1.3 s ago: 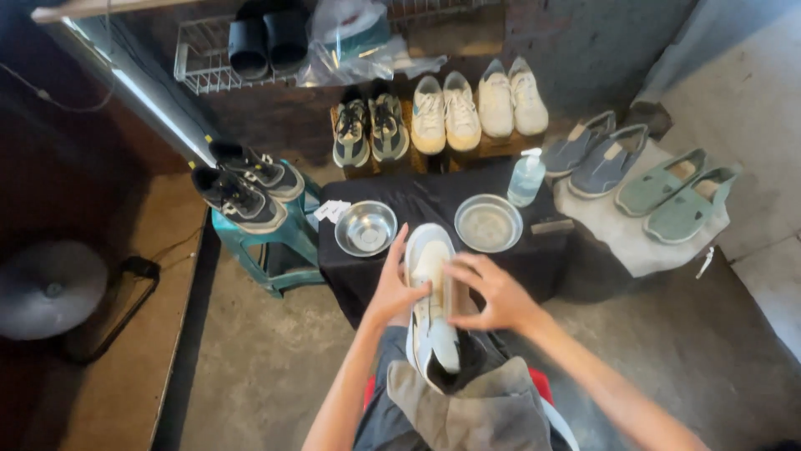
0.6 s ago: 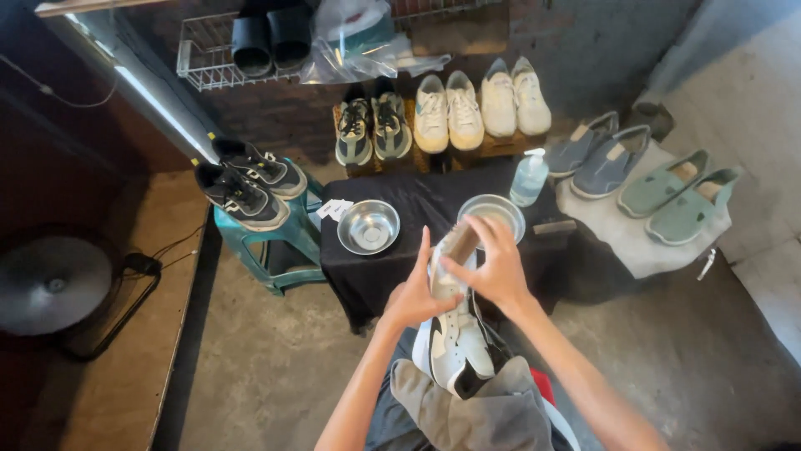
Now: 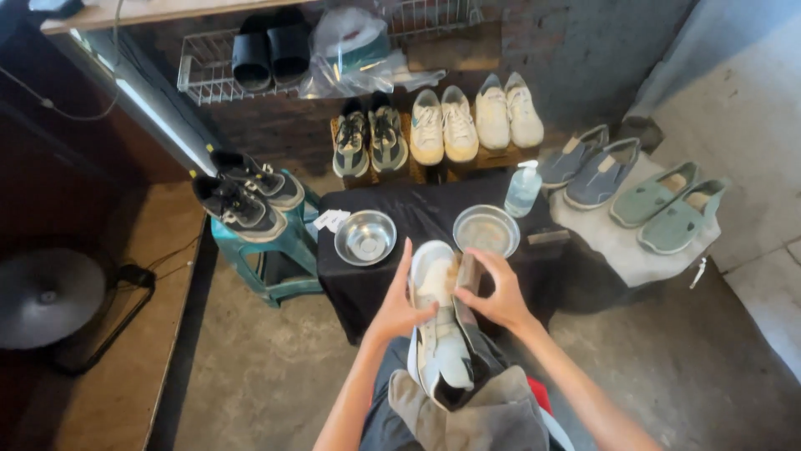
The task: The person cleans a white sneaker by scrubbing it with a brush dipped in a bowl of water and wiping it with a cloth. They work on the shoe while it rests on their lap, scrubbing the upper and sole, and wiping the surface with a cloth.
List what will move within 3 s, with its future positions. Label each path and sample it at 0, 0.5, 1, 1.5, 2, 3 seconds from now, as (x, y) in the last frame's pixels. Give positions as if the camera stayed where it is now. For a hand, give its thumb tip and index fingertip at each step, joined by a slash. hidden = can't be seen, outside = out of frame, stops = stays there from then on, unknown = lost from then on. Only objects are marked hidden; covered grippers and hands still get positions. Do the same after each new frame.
white sneaker with black trim: (441, 324) (437, 322) (439, 320) (450, 333) (451, 332) (422, 316)
wooden scrub brush: (468, 274) (462, 285) (462, 289) (458, 243) (450, 265) (485, 271)
left hand: (437, 305)/(406, 234) (432, 304)/(403, 236) (429, 299)/(408, 234) (458, 312)/(411, 239) (459, 305)/(411, 234) (408, 291)/(365, 243)
right hand: (452, 292)/(468, 250) (452, 298)/(466, 257) (450, 311)/(465, 267) (439, 260)/(456, 219) (436, 283)/(443, 235) (479, 278)/(491, 253)

